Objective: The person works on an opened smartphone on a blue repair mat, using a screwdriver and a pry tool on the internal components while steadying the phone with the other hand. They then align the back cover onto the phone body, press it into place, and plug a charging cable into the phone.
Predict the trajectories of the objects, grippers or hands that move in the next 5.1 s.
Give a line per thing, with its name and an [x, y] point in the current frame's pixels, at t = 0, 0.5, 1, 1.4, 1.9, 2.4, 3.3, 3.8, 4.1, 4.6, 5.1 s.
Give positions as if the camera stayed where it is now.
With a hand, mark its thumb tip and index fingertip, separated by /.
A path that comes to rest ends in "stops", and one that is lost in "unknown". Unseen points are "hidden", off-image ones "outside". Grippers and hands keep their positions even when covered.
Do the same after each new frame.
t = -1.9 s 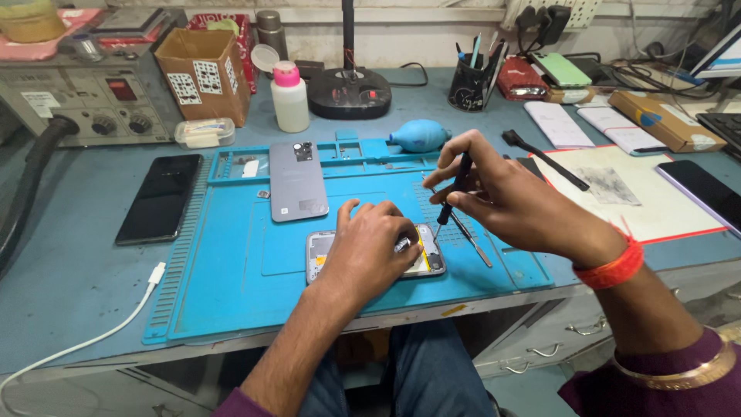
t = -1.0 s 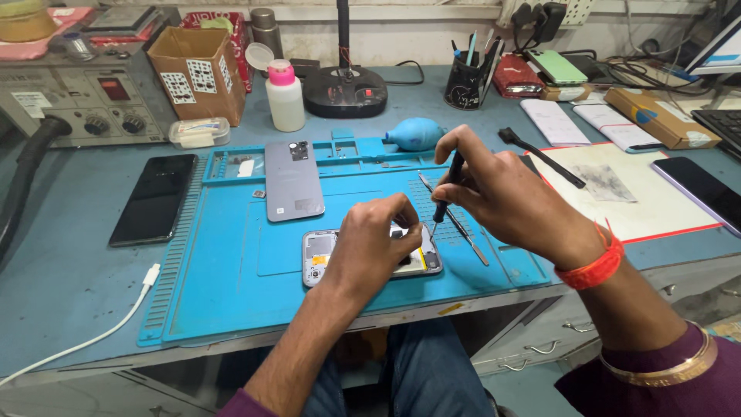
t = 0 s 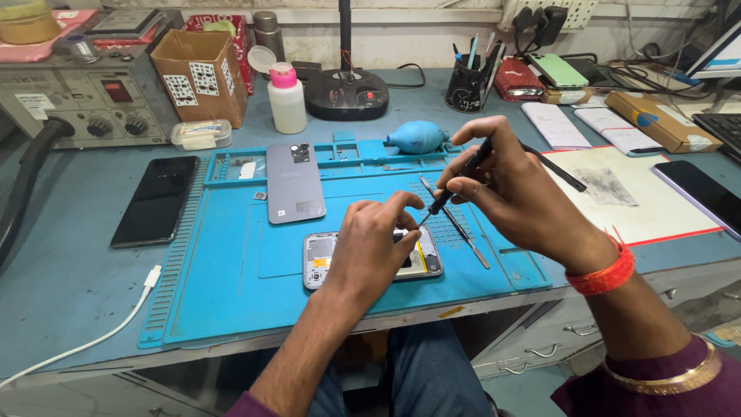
black precision screwdriver: [455, 183] [446, 178] [439, 183] [435, 187] [430, 186] [443, 180] [443, 179] [439, 180] [435, 180] [435, 178] [437, 186]
left hand: [419, 237]/[420, 209] [413, 225]/[421, 187] [412, 231]/[422, 182] [408, 232]/[415, 181] [349, 230]/[359, 203] [252, 225]/[242, 210] [258, 219]/[257, 211] [262, 222]/[258, 212] [263, 219]/[257, 213] [264, 220]/[259, 216] [257, 224]/[249, 214]
right hand: [451, 185]/[462, 141] [435, 181]/[450, 135] [429, 185]/[440, 145] [432, 197]/[421, 161] [419, 185]/[419, 155] [438, 182]/[447, 146] [436, 178]/[452, 144] [426, 183]/[432, 144] [423, 181]/[431, 142] [420, 177]/[432, 140] [429, 195]/[433, 152]

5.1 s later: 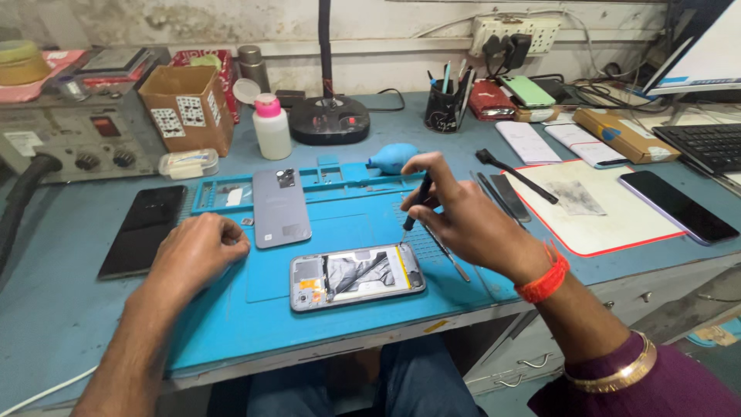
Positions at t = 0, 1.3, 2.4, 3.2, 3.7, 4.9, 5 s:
black precision screwdriver: [418, 204] [421, 196] [422, 203] [436, 201] [441, 228] [440, 235] [441, 237]
left hand: [245, 248]/[237, 239] [377, 264]/[371, 235] [377, 257]/[368, 229] [385, 269]/[394, 230] [396, 296]/[418, 256] [240, 248]/[241, 228] [244, 254]/[239, 241]
right hand: [411, 213]/[412, 173] [412, 202]/[429, 151] [423, 213]/[423, 166] [434, 211]/[436, 156] [436, 238]/[431, 189] [427, 242]/[423, 201] [432, 245]/[425, 211]

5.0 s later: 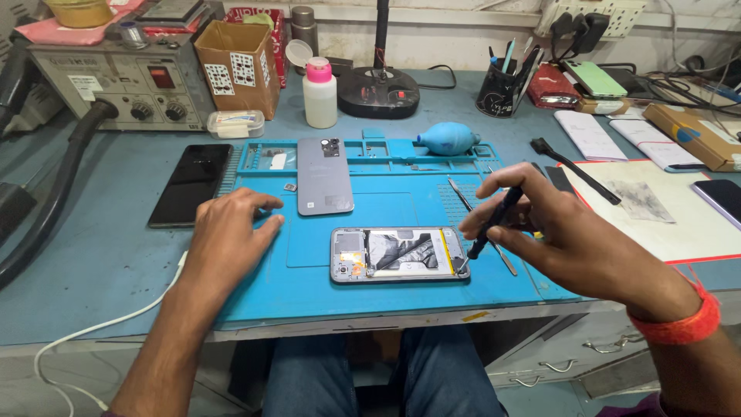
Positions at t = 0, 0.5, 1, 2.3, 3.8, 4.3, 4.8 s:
black precision screwdriver: [491, 226] [492, 220] [489, 222] [490, 223] [508, 200] [493, 210] [487, 214]
left hand: [281, 220]/[277, 207] [289, 225]/[282, 221] [286, 230]/[281, 225] [442, 262]/[444, 233] [457, 260]/[465, 225] [441, 267]/[465, 221] [354, 205]/[337, 162]
right hand: [479, 233]/[476, 196] [496, 225]/[502, 188] [478, 224]/[495, 185] [479, 229]/[492, 180] [504, 207]/[522, 157] [484, 222]/[485, 174] [477, 217]/[483, 185]

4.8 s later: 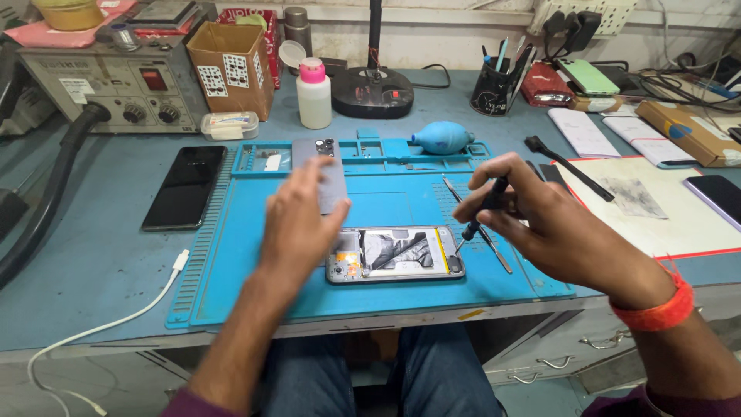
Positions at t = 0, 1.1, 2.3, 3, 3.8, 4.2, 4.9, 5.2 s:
black precision screwdriver: [482, 212] [482, 208] [480, 210] [480, 212] [484, 209] [490, 192] [489, 192] [487, 178]
grey-lavender phone back cover: [323, 174] [331, 142] [365, 188] stops
left hand: [349, 205]/[332, 162] [335, 167]/[308, 130] [268, 167]/[266, 156] [291, 161]/[280, 154] [436, 247]/[438, 226] [441, 249]/[445, 218] [440, 242]/[442, 211] [433, 231]/[450, 191]
right hand: [471, 215]/[477, 184] [466, 213]/[472, 173] [472, 215]/[476, 177] [467, 212]/[467, 182] [476, 209]/[481, 176] [484, 194]/[505, 149] [490, 199]/[494, 151] [483, 183]/[500, 135]

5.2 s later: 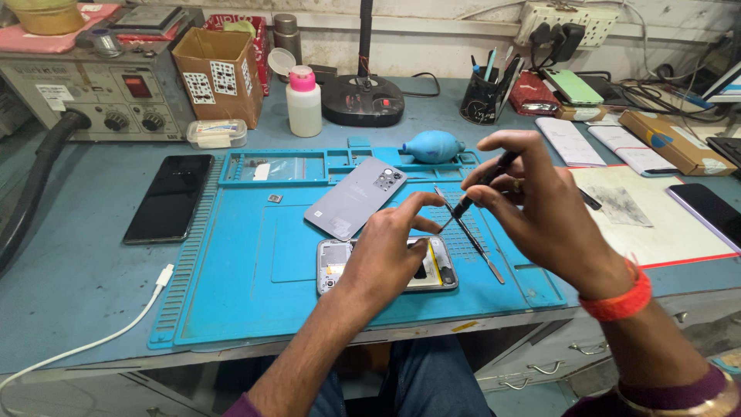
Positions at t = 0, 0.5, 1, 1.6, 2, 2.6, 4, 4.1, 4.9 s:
black precision screwdriver: [479, 188] [468, 192] [466, 193] [469, 194] [467, 192] [469, 193] [465, 192] [468, 195] [442, 219]
left hand: [425, 241]/[442, 200] [419, 251]/[446, 203] [417, 254]/[444, 207] [353, 286]/[323, 202] [358, 300]/[331, 205] [355, 299]/[331, 206] [352, 308]/[333, 207] [354, 308]/[334, 206] [342, 302]/[327, 209]
right hand: [475, 193]/[492, 146] [461, 198]/[474, 148] [461, 194]/[458, 147] [465, 187]/[469, 133] [462, 196]/[462, 126] [472, 194]/[471, 142] [458, 193]/[463, 141] [465, 196]/[473, 143] [451, 252]/[448, 233]

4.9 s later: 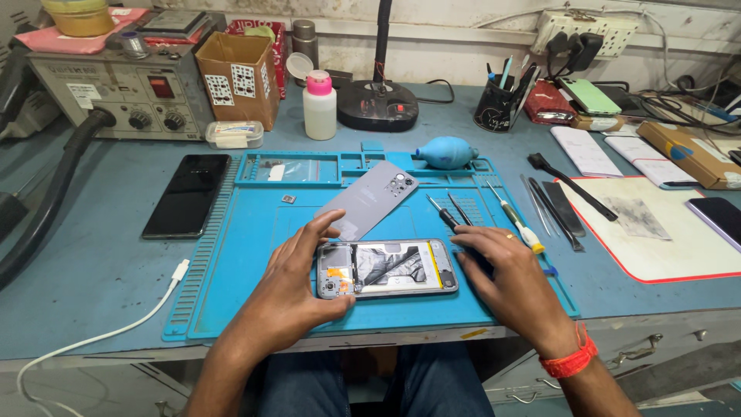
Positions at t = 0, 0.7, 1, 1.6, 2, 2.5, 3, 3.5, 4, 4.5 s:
black precision screwdriver: [453, 225] [454, 225] [453, 224] [452, 225] [452, 225] [453, 225] [453, 225] [458, 225] [467, 222] [478, 224]
grey-lavender phone back cover: [369, 202] [369, 202] [369, 202] [369, 202] [369, 202] [369, 202] [369, 202] [374, 195] [380, 196] [378, 189]
left hand: [350, 304]/[339, 211] [372, 189]/[354, 171] [370, 187]/[356, 167] [359, 180]/[361, 162] [360, 179]/[363, 161] [343, 161]/[346, 146] [295, 151]/[288, 126] [397, 216]/[377, 164] [397, 218]/[385, 160] [380, 190]/[378, 144]
right hand: [461, 258]/[458, 239] [459, 258]/[458, 239] [458, 259]/[457, 240] [459, 259]/[458, 238] [459, 258]/[458, 238] [460, 258]/[458, 238] [460, 258]/[458, 237] [466, 255]/[465, 236] [491, 247]/[479, 214] [487, 249]/[489, 231]

